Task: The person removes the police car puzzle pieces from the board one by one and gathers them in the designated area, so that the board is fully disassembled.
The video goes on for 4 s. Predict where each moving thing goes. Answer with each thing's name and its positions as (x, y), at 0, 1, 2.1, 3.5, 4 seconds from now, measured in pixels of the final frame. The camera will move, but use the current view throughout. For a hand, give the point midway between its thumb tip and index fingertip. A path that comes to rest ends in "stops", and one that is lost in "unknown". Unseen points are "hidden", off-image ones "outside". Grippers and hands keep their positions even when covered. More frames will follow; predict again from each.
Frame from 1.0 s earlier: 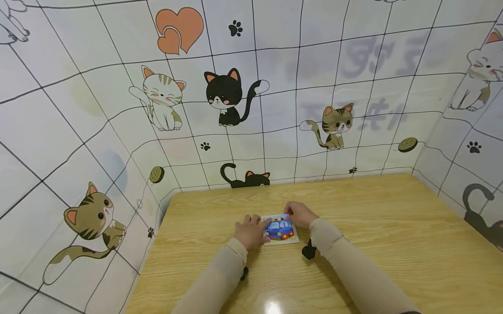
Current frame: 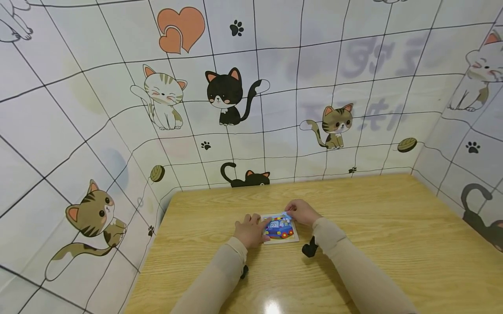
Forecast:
light blue corner puzzle piece: (287, 215) (304, 211) (324, 208) (347, 207) (349, 206)
right hand: (290, 213) (308, 206) (326, 204) (350, 203) (352, 200)

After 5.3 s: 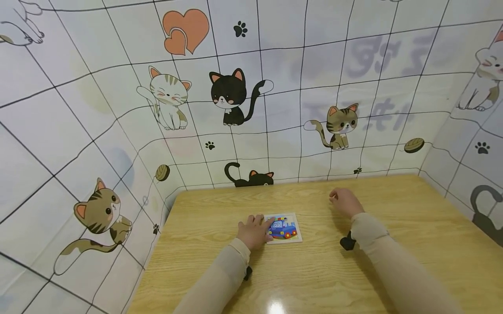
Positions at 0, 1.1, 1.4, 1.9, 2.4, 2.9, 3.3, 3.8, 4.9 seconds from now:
puzzle piece with red siren light: (281, 219) (281, 219) (281, 219) (281, 219) (281, 219) (281, 218) (281, 218) (280, 217) (289, 211)
right hand: (333, 198) (288, 215) (286, 217) (286, 218) (286, 217) (283, 215) (283, 215) (283, 214) (293, 208)

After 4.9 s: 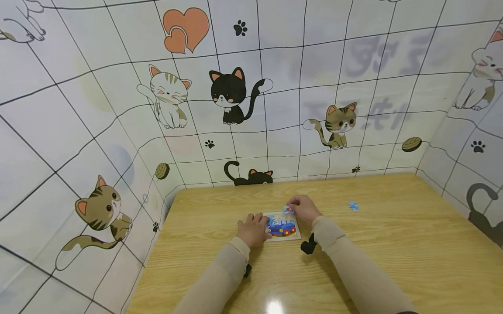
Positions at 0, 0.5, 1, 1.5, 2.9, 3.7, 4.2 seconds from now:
puzzle piece with red siren light: (288, 209) (300, 206) (315, 205) (325, 204) (330, 206) stops
right hand: (292, 206) (303, 203) (317, 201) (328, 202) (335, 203) (334, 205) (326, 197)

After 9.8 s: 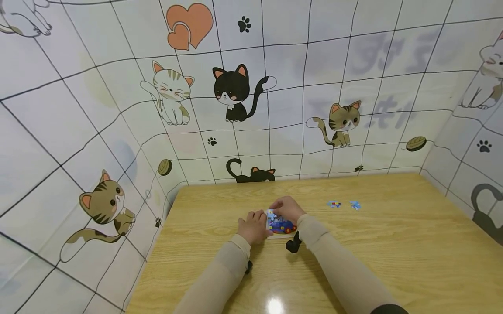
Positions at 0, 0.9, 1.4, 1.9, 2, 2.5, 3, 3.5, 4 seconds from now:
light blue corner puzzle piece: (272, 215) (278, 210) (287, 207) (296, 206) (298, 206) (307, 206) (312, 206) stops
right hand: (275, 211) (282, 205) (290, 202) (300, 202) (301, 202) (311, 202) (315, 201) (317, 200) (320, 199)

